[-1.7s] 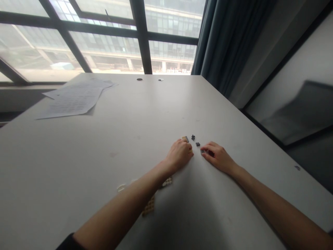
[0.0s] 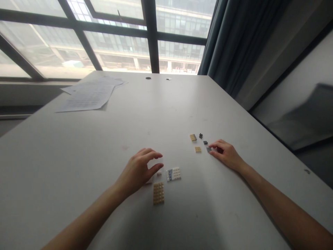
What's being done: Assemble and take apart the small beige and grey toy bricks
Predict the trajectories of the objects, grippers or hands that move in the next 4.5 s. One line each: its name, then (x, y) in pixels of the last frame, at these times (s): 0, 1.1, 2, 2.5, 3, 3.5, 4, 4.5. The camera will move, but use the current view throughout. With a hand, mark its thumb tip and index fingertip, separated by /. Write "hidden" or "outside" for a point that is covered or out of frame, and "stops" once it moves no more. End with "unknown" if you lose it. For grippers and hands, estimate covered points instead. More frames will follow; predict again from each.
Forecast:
grey and white plate group: (173, 174) (174, 174) (207, 160) stops
small cream brick cluster: (134, 179) (134, 179) (134, 179) (134, 179) (134, 179) (135, 169) (184, 141) (184, 140)
small white brick: (159, 174) (159, 174) (159, 174) (159, 174) (159, 174) (163, 172) (187, 152) (189, 152)
left hand: (162, 164)/(162, 159) (169, 180)/(169, 175) (205, 164)/(202, 161) (189, 159)/(187, 151) (135, 185)/(136, 177) (137, 169)/(139, 165) (182, 142)/(184, 141) (171, 155)/(172, 147)
right hand: (211, 152)/(210, 148) (179, 179)/(175, 169) (212, 164)/(206, 157) (212, 164)/(207, 157) (175, 181)/(169, 173) (165, 171)/(165, 173) (189, 153)/(189, 154) (185, 166)/(183, 161)

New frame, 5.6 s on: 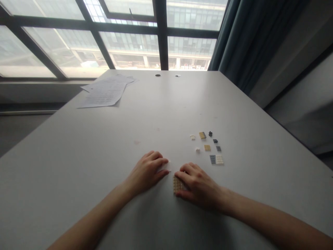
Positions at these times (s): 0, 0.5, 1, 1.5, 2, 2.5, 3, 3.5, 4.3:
large beige studded plate group: (178, 184) (208, 179) (219, 179) stops
flat white square tile: (166, 167) (196, 163) (201, 161) stops
left hand: (167, 169)/(169, 164) (197, 168)/(196, 163) (204, 165)/(203, 158) (175, 156)/(173, 150) (121, 150)/(119, 148) (100, 158)/(98, 157) (84, 186)/(72, 149) (149, 232)/(161, 179) (153, 216)/(165, 187)
right hand: (177, 195)/(175, 180) (208, 187)/(205, 173) (222, 186)/(215, 172) (223, 185)/(217, 170) (216, 176)/(211, 168) (207, 174)/(203, 172) (240, 166)/(236, 142) (194, 242)/(174, 187) (185, 217)/(176, 194)

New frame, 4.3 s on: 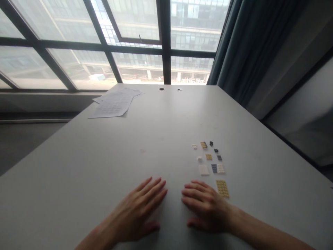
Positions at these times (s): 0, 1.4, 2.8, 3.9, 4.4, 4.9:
pile of toy bricks: hidden (139, 158) (114, 175) (114, 154) stops
left hand: (158, 225)/(170, 195) (142, 168)/(140, 150) (121, 186)/(115, 159) (68, 150)/(61, 134) (162, 203)/(169, 165) (140, 168)/(134, 147)
right hand: (190, 226)/(181, 202) (131, 164)/(134, 143) (101, 165)/(105, 148) (228, 131)/(213, 120) (196, 201)/(186, 165) (194, 176)/(194, 176)

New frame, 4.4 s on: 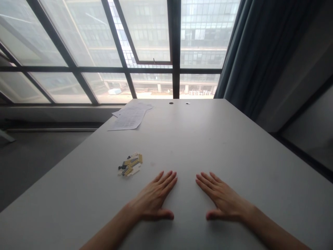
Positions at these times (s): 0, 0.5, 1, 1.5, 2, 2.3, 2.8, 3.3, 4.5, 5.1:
pile of toy bricks: (131, 165) (131, 165) (149, 161) (182, 156) (178, 157) (177, 155) (177, 155) (180, 153) (174, 155) (174, 155)
left hand: (173, 221)/(179, 179) (152, 181)/(147, 159) (151, 170)/(152, 153) (183, 156)/(182, 147) (177, 169)/(176, 153) (176, 164)/(173, 149) (169, 164)/(169, 159) (182, 160)/(181, 160) (164, 160)/(165, 159) (157, 170)/(158, 170)
right hand: (207, 222)/(196, 181) (204, 193)/(204, 193) (149, 183)/(156, 155) (183, 168)/(186, 153) (184, 168)/(183, 155) (186, 164)/(182, 155) (182, 169)/(177, 164) (187, 162)/(184, 158) (186, 162)/(183, 154) (172, 167)/(173, 157)

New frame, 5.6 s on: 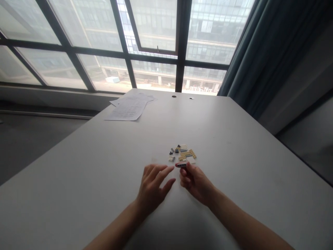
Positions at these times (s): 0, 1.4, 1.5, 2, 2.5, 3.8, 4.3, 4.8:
narrow grey brick: (182, 165) (173, 174) (173, 175) (173, 177) hidden (174, 175) stops
left hand: (171, 177)/(173, 169) (172, 179)/(171, 178) (171, 178)/(170, 180) (173, 181)/(173, 181) (183, 159)/(182, 159) (185, 169)/(185, 160) (185, 170)/(184, 160) (184, 169)/(183, 160)
right hand: (186, 161)/(177, 166) (179, 175)/(175, 173) (178, 176)/(173, 174) (178, 181)/(173, 174) (189, 166)/(186, 165) (185, 170)/(188, 159) (190, 157)/(186, 172) (187, 160)/(184, 172)

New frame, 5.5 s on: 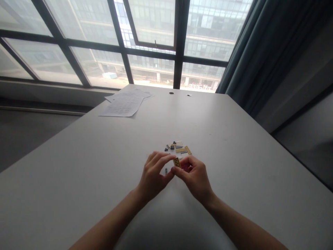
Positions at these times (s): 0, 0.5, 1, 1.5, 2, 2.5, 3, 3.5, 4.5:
short beige brick: (177, 162) (174, 162) (157, 165) (164, 171) stops
long beige brick: (181, 150) (181, 150) (181, 150) (181, 150) (181, 150) (181, 150) (180, 150) (179, 150) (186, 162)
left hand: (175, 168)/(175, 159) (175, 166)/(174, 158) (157, 168)/(160, 160) (166, 177)/(167, 169) (167, 176)/(168, 168) (165, 174)/(166, 161) (161, 166)/(161, 162) (160, 166)/(161, 163) (171, 171)/(171, 161)
right hand: (173, 169)/(180, 169) (178, 161)/(171, 168) (169, 178)/(168, 165) (169, 177)/(167, 168) (170, 177)/(168, 168) (173, 172)/(171, 162) (185, 150)/(183, 149) (183, 152)/(182, 150) (187, 167)/(187, 163)

